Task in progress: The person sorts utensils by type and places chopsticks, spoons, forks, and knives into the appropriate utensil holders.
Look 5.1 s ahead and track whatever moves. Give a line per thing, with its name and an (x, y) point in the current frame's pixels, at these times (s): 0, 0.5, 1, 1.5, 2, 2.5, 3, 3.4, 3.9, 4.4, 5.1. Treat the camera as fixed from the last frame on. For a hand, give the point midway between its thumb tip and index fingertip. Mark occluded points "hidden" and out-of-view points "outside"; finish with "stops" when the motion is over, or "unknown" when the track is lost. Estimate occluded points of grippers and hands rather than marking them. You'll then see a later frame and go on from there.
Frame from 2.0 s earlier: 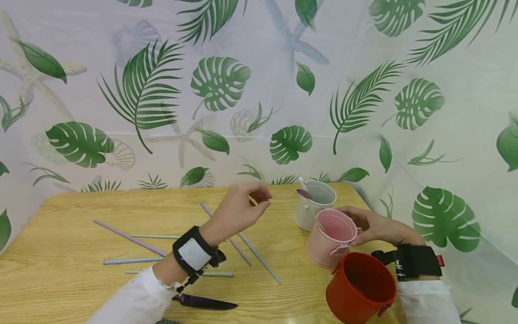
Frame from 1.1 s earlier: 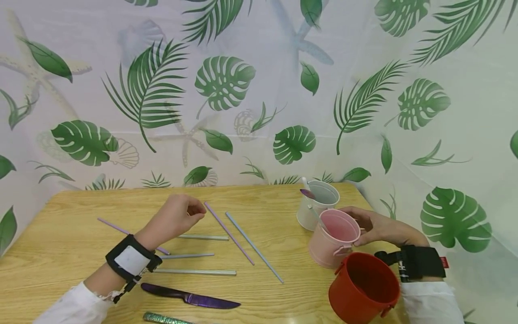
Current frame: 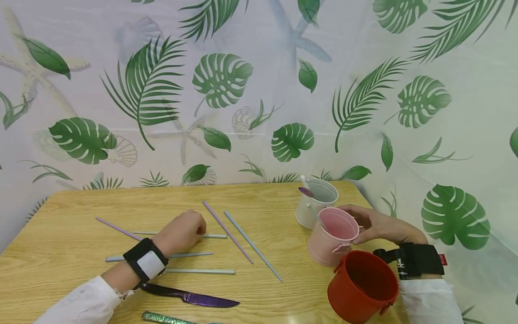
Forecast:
pale green chopstick: (180, 235) (182, 236) (187, 230) (204, 215) (236, 198) (269, 186) (297, 179) (310, 189) (323, 209) (325, 222) (323, 226)
left hand: (215, 231) (216, 229) (221, 223) (236, 209) (256, 196) (283, 185) (302, 181) (312, 189) (325, 205) (325, 221) (325, 219)

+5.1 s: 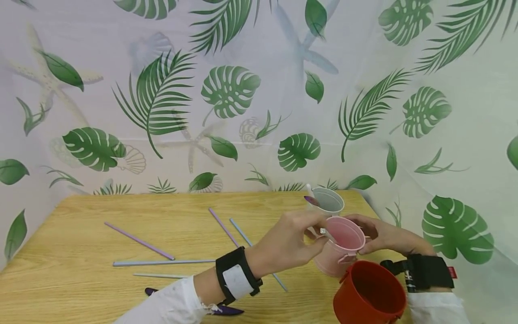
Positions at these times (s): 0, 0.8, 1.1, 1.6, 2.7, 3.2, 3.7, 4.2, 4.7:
purple chopstick: (138, 240) (138, 240) (138, 240) (138, 240) (138, 240) (140, 241) (141, 240) (141, 238) (154, 231)
left hand: (332, 230) (325, 229) (316, 228) (278, 219) (182, 239) (181, 248) (183, 247) (186, 241) (194, 228)

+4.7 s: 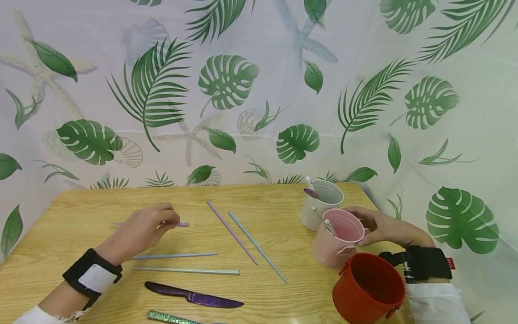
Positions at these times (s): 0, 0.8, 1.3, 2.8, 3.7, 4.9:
purple chopstick: (151, 224) (200, 204) (233, 187) (301, 199) (323, 208) (324, 217)
left hand: (193, 222) (228, 200) (239, 181) (295, 184) (325, 192) (319, 200)

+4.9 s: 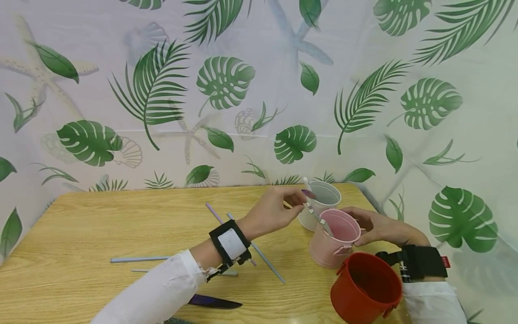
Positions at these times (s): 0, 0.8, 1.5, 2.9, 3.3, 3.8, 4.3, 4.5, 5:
light blue chopstick: (161, 258) (161, 258) (161, 258) (158, 250) (159, 251) (166, 238) (183, 219) (192, 212) (219, 194)
left hand: (309, 201) (253, 192) (191, 219) (179, 245) (179, 245) (184, 237) (198, 221) (206, 214) (229, 201)

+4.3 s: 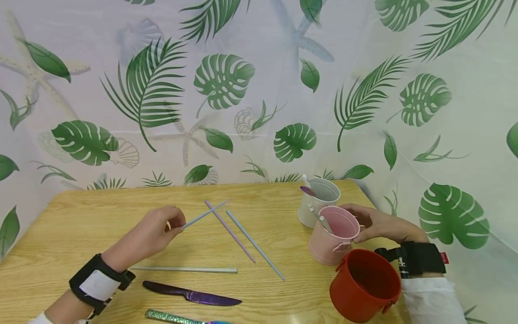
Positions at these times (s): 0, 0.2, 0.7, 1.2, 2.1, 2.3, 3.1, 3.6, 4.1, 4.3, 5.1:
light blue chopstick: (185, 226) (194, 218) (221, 200) (242, 179) (280, 184) (288, 190) (309, 206) (320, 219) stops
left hand: (199, 223) (207, 217) (230, 204) (252, 191) (299, 191) (306, 194) (315, 202) (308, 204) (285, 206) (276, 207) (226, 226)

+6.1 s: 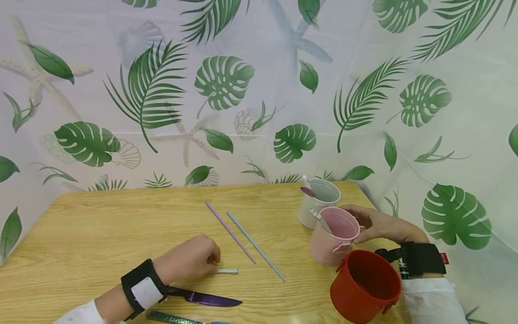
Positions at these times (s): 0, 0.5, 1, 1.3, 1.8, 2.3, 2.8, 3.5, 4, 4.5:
pale green chopstick: (185, 270) (186, 270) (187, 268) (195, 263) (222, 232) (258, 203) (283, 187) (302, 196) (317, 216) (320, 223)
left hand: (230, 260) (229, 263) (229, 263) (233, 256) (251, 231) (272, 195) (279, 172) (292, 178) (308, 199) (314, 206)

